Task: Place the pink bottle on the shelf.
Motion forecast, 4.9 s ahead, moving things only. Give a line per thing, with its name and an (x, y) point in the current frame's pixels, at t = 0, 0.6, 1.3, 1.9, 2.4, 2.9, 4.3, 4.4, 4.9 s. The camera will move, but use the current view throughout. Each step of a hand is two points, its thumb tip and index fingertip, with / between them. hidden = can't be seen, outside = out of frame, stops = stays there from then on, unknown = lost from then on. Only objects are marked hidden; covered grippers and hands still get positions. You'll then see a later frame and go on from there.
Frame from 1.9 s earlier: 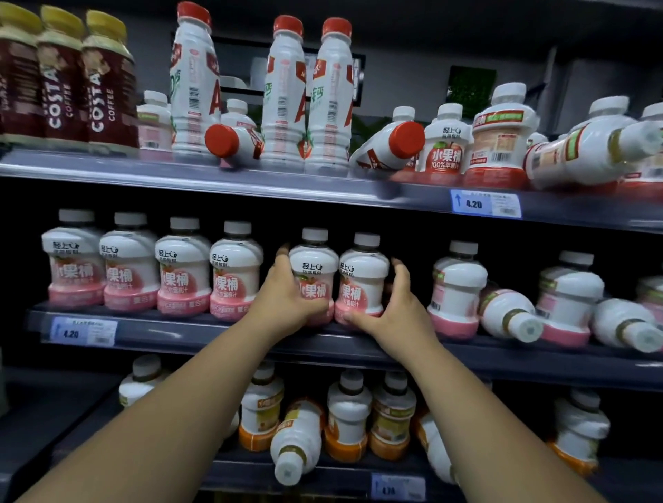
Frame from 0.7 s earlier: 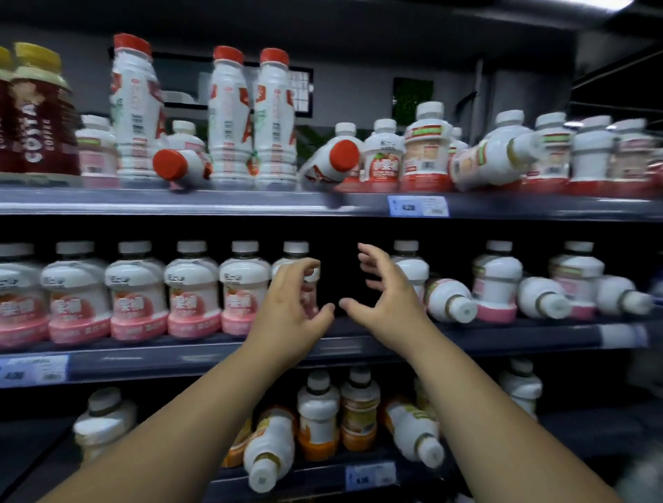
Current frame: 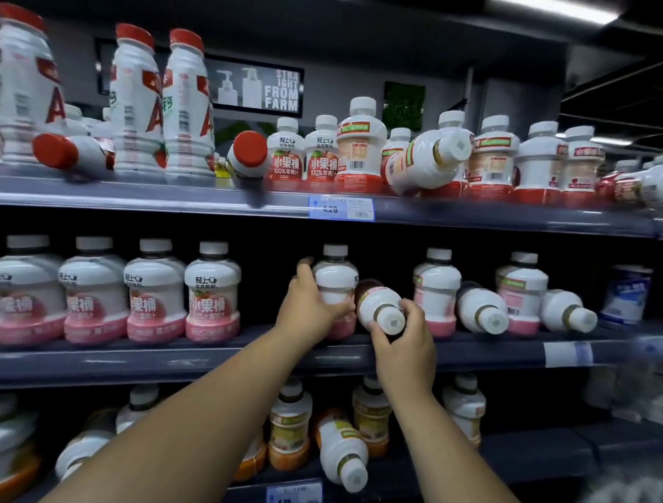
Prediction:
pink peach juice bottle: (335, 291) (293, 292) (294, 292) (293, 292) (267, 291) (261, 294) stops
pink peach juice bottle: (379, 307) (337, 288) (344, 292) (343, 292) (316, 291) stops
pink peach juice bottle: (436, 292) (436, 292) (436, 292) (436, 292) (436, 292) (436, 292) (403, 291) (387, 291) (387, 293)
pink peach juice bottle: (482, 309) (482, 309) (482, 309) (482, 309) (482, 309) (482, 309) (469, 292) (457, 290) (437, 293)
left hand: (361, 302)/(314, 263) (311, 303)/(275, 271) (316, 320)/(280, 274) (317, 322)/(281, 274) (258, 350)/(257, 308) (294, 380)/(288, 334) (424, 309)/(384, 283) (407, 309)/(372, 286) (421, 313)/(375, 294)
right hand: (373, 322)/(399, 301) (333, 311)/(367, 280) (323, 330)/(360, 265) (326, 330)/(360, 261) (297, 325)/(342, 265) (303, 369)/(333, 308) (477, 280)/(482, 267) (465, 268)/(467, 264) (433, 314)/(450, 294)

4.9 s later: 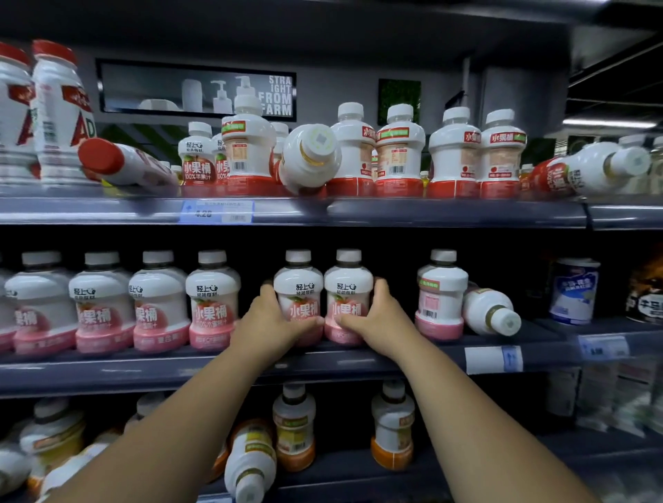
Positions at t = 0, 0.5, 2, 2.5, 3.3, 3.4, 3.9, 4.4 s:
pink peach juice bottle: (297, 298) (298, 298) (266, 298) (261, 298) stops
pink peach juice bottle: (348, 297) (348, 296) (314, 297) (313, 290) stops
pink peach juice bottle: (441, 296) (441, 296) (441, 296) (441, 296) (433, 294) (422, 294) (415, 295) (412, 294)
pink peach juice bottle: (490, 312) (490, 312) (490, 312) (490, 312) (487, 305) (498, 297) (467, 292) (464, 293)
left hand: (323, 318)/(281, 299) (320, 321)/(278, 302) (263, 335)/(251, 288) (356, 336)/(342, 293) (461, 304)/(417, 289) (444, 307)/(407, 288) (437, 308)/(400, 285) (443, 322)/(400, 286)
right hand: (332, 320)/(363, 297) (323, 331)/(364, 283) (308, 334)/(329, 267) (393, 325)/(419, 272) (483, 324)/(506, 311) (498, 299)/(514, 287) (458, 309)/(487, 271) (456, 325)/(481, 273)

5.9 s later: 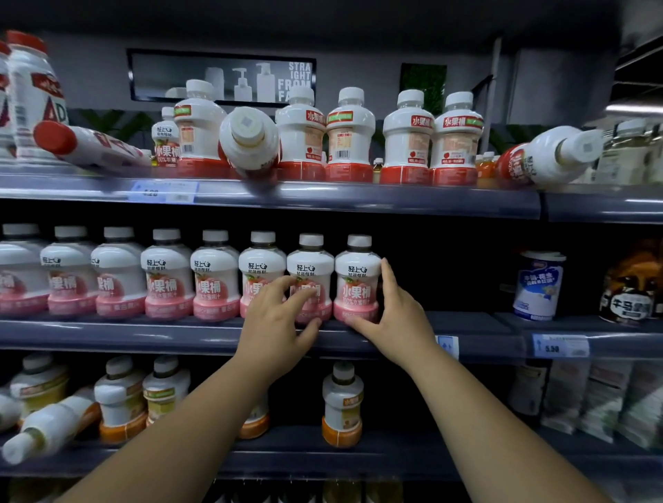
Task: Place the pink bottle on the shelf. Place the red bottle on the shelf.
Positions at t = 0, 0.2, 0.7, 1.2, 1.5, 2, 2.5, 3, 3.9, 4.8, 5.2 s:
pink peach juice bottle: (310, 278) (311, 277) (317, 262) (324, 246) stops
red apple juice bottle: (547, 158) (547, 158) (547, 158) (547, 158) (538, 158) (503, 148) (506, 146) (508, 147) (511, 147) (515, 144) (518, 143)
left hand: (315, 322)/(309, 293) (316, 308)/(310, 282) (375, 242)/(366, 204) (486, 190)/(478, 142) (516, 164)/(504, 122) (495, 162)/(475, 113) (489, 168)/(456, 106) (492, 170)/(440, 110) (496, 159)/(442, 112) (490, 161)/(447, 116) (488, 161)/(449, 110)
right hand: (345, 317)/(386, 256) (351, 305)/(385, 252) (402, 252)/(446, 206) (545, 188)/(623, 139) (531, 175)/(575, 128) (501, 160)/(533, 115) (508, 158)/(543, 108) (502, 165)/(536, 107) (503, 160)/(540, 108) (503, 170)/(540, 105) (504, 168)/(544, 105)

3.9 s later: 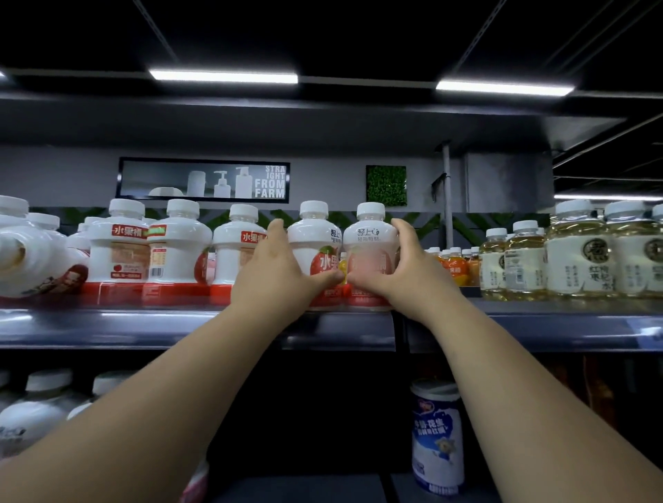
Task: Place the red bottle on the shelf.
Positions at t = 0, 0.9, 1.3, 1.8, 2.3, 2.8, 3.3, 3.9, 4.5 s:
left hand: (343, 273)/(282, 222) (336, 275)/(288, 226) (330, 276)/(287, 220) (328, 278)/(286, 212) (189, 281)/(154, 227) (181, 264)/(145, 204) (172, 257)/(133, 211) (173, 262)/(131, 210) (185, 274)/(145, 208)
right hand: (346, 275)/(392, 215) (348, 287)/(388, 213) (349, 284)/(391, 213) (350, 275)/(397, 205) (197, 273)/(233, 210) (232, 259)/(264, 208) (199, 262)/(261, 217) (192, 268)/(259, 204) (214, 272)/(261, 204)

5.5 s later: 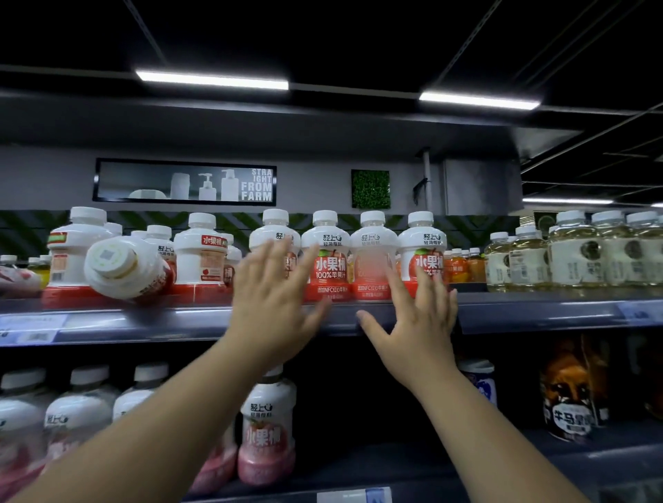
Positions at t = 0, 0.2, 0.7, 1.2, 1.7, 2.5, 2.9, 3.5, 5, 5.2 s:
red apple juice bottle: (201, 258) (201, 258) (201, 258) (201, 258) (212, 256) (216, 255) (214, 255) (243, 255) stops
red apple juice bottle: (126, 269) (126, 269) (126, 269) (121, 255) (143, 253) (159, 256) (162, 256) (189, 255) (218, 254) (218, 254)
red apple juice bottle: (79, 254) (79, 254) (79, 254) (79, 254) (79, 254) (79, 254) (79, 254) (79, 254) (108, 256) (118, 255)
left hand: (330, 296)/(308, 240) (357, 326)/(342, 283) (172, 320)/(137, 277) (127, 257)/(86, 216) (148, 261)/(114, 215) (142, 263)/(114, 237) (147, 270)/(113, 232) (168, 274)/(139, 227) outside outside
right hand: (361, 310)/(392, 259) (368, 321)/(389, 271) (203, 304)/(220, 255) (170, 280)/(193, 226) (156, 276)/(221, 222) (160, 280)/(220, 216) (162, 280)/(213, 215) (210, 319)/(241, 271) (1, 273)/(56, 226) (10, 268)/(72, 220)

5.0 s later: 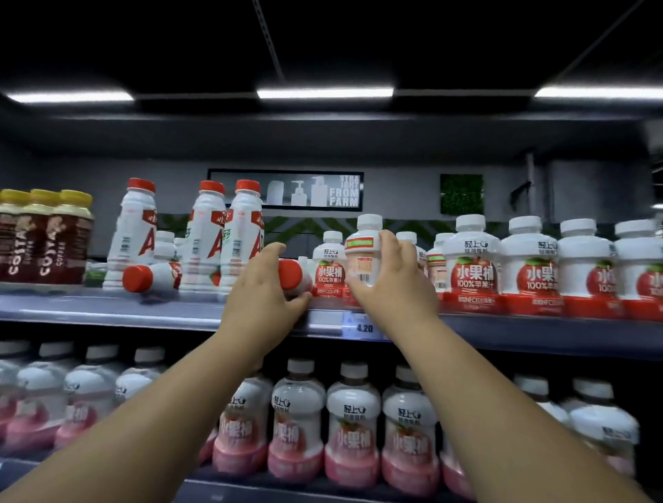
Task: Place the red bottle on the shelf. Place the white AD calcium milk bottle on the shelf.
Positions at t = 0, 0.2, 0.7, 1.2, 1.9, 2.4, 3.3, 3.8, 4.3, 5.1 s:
red apple juice bottle: (367, 259) (366, 259) (378, 259) (404, 261) (406, 262) (410, 262) (418, 265) (418, 265) hidden hidden
white AD calcium milk bottle with red cap: (294, 276) (294, 276) (294, 276) (294, 276) (294, 276) (294, 276) (294, 276) (278, 271) (302, 238) (299, 245)
left hand: (309, 292)/(281, 244) (309, 287)/(283, 239) (373, 282)/(360, 232) (423, 282)/(376, 233) (438, 278)/(386, 256) (428, 281)/(392, 262) (314, 287)/(303, 239) (240, 281)/(230, 237) (251, 260)/(218, 218) (270, 266)/(230, 256)
right hand: (349, 273)/(382, 231) (349, 268)/(390, 227) (371, 277)/(403, 220) (438, 286)/(473, 242) (443, 288)/(477, 241) (454, 291)/(485, 244) (330, 310)/(343, 265) (256, 286)/(269, 261) (278, 225)/(305, 218) (267, 280)/(318, 251)

